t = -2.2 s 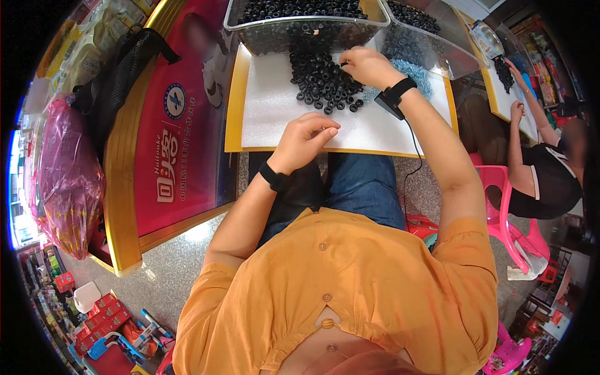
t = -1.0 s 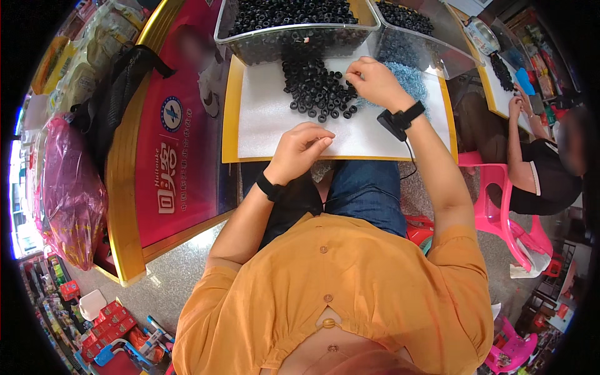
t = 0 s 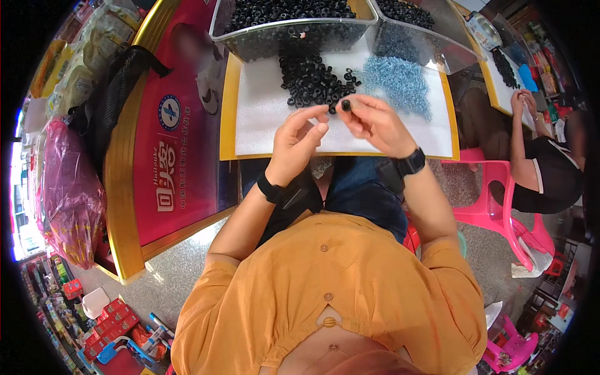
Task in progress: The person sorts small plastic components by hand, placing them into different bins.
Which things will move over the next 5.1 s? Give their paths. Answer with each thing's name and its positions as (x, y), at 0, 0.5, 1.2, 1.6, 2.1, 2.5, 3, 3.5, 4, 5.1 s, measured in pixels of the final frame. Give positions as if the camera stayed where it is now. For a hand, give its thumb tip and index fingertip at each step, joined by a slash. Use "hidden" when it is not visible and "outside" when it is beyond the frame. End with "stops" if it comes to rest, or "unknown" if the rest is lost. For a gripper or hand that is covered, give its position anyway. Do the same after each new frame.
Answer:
black plastic ring: (346, 105) (339, 131) (350, 134) (350, 136) (349, 135) (347, 135) (348, 133) (349, 135) (348, 133) (358, 146)
small black plastic plug: hidden hidden hidden hidden hidden hidden hidden hidden (363, 130) (364, 146)
left hand: (325, 126)/(327, 111) (342, 140)/(343, 120) (354, 141)/(356, 126) (354, 144)/(356, 128) (354, 142)/(353, 128) (353, 143)/(353, 128) (349, 142)/(351, 127) (351, 143)/(352, 129) (348, 142)/(352, 126) (360, 156)/(359, 138)
right hand: (351, 103)/(338, 106) (350, 131)/(339, 133) (395, 126)/(386, 119) (388, 123)/(386, 117) (358, 132)/(360, 130) (353, 132)/(356, 130) (366, 102)/(364, 99) (360, 83)/(359, 78) (368, 131)/(361, 123) (368, 152)/(367, 142)

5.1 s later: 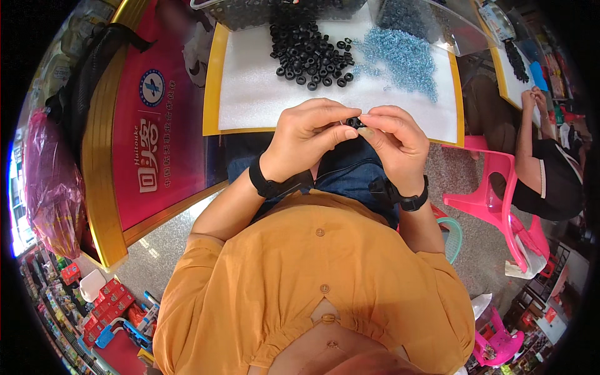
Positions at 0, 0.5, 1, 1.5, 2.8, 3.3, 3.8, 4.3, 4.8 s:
black plastic ring: (352, 123) (358, 135) (356, 137) (356, 142) (356, 135) (359, 138) (356, 130) hidden hidden
small black plastic plug: (360, 124) (365, 137) (362, 139) (360, 143) (363, 133) (365, 138) (361, 129) hidden hidden
left hand: (355, 135)/(355, 113) (356, 147)/(363, 123) (357, 152)/(367, 130) (359, 157)/(370, 137) (358, 147)/(363, 120) (360, 151)/(367, 123) (355, 143)/(362, 117) (347, 116)/(346, 100) (342, 114)/(344, 106)
right hand: (364, 130)/(363, 119) (374, 138)/(354, 126) (374, 141)/(350, 126) (373, 142)/(351, 139) (367, 136)/(365, 126) (376, 131)/(367, 128) (370, 125)/(361, 123) outside (348, 45)/(346, 40)

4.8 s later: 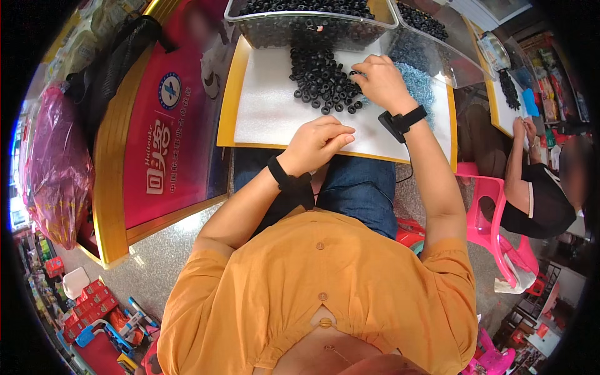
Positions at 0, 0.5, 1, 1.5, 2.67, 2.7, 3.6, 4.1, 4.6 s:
black plastic ring: (354, 74) (348, 117) (350, 130) (350, 133) (346, 132) (346, 131) (351, 131) (355, 136) (364, 152)
small black plastic plug: hidden hidden hidden hidden hidden hidden hidden (366, 133) (372, 154)
left hand: (349, 138)/(351, 131) (340, 119)/(348, 115) (348, 133)/(353, 129) (349, 138)/(353, 131) (349, 136)/(352, 129) (349, 136)/(352, 129) (351, 138)/(354, 131) (356, 146)/(356, 128) (364, 165)/(366, 143)
right hand: (358, 75)/(356, 69) (354, 121)/(351, 111) (394, 121)/(391, 114) (391, 104)/(391, 106) (361, 137)/(356, 130) (361, 137)/(356, 130) (366, 69)/(361, 65) (369, 139)/(368, 127) (375, 159)/(376, 147)

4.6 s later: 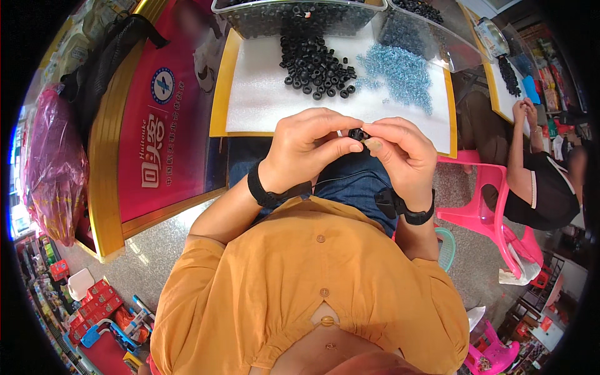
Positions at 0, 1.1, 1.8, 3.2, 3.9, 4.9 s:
black plastic ring: (356, 134) (357, 140) (358, 152) (354, 137) (356, 144) (357, 147)
small black plastic plug: (365, 136) (367, 142) (366, 157) (364, 140) (365, 147) hidden
left hand: (357, 148)/(358, 125) (356, 152)/(360, 128) (355, 162)/(364, 137) (353, 152)/(357, 127) (356, 154)/(362, 133) (353, 156)/(361, 133)
right hand: (368, 141)/(368, 128) (365, 147)/(370, 133) (371, 154)/(356, 141) (361, 147)/(366, 133) (367, 150)/(365, 139) (368, 142)/(359, 133)

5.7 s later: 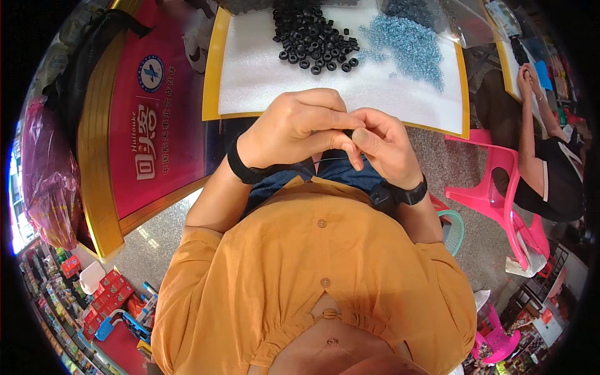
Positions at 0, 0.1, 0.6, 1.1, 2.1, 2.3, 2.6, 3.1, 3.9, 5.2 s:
black plastic ring: (351, 129) (349, 129) (355, 130) outside hidden hidden hidden hidden hidden hidden
small black plastic plug: hidden hidden (356, 130) outside hidden hidden hidden hidden hidden hidden
black plastic ring: hidden hidden hidden hidden (330, 28) (332, 23) (327, 70) (331, 84) (331, 85) hidden
left hand: (347, 150)/(358, 126) (350, 143)/(361, 122) (357, 149)/(366, 119) (336, 88)/(338, 76) (339, 91)/(340, 86) (336, 86)/(339, 81) (317, 68)/(330, 66) (326, 85)/(333, 82) (325, 87)/(333, 81) (370, 82)/(371, 91)
right hand: (359, 131)/(338, 131) (361, 126)/(338, 125) (372, 125)/(344, 127) outside (332, 32)/(331, 24) (331, 30)/(333, 22) (331, 76)/(327, 63) (377, 89)/(377, 76) (392, 81)/(391, 75) (377, 95)/(384, 82)

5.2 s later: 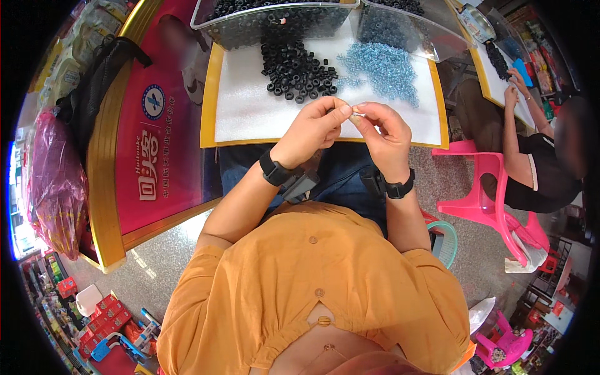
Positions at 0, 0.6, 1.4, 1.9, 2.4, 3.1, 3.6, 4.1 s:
black plastic ring: hidden (327, 112) (328, 112) (329, 113) (335, 111) (345, 109) (341, 103) (349, 114)
small translucent blue insert: (357, 113) (349, 110) (340, 107) (358, 107) (357, 106) (355, 106) (359, 105) (355, 112)
left hand: (347, 106)/(349, 114) (345, 110)/(342, 111) (335, 101)/(336, 111) (328, 96)/(345, 95) (333, 100)/(339, 84) (347, 120)/(346, 100) (343, 112)/(344, 95) (349, 123)/(353, 107)
right hand: (355, 117)/(360, 105) (351, 108)/(350, 115) (344, 111)/(343, 104) (359, 109)/(357, 103) (352, 109)/(343, 105) (364, 105)/(351, 102) (367, 106)/(354, 101) (359, 116)/(359, 108)

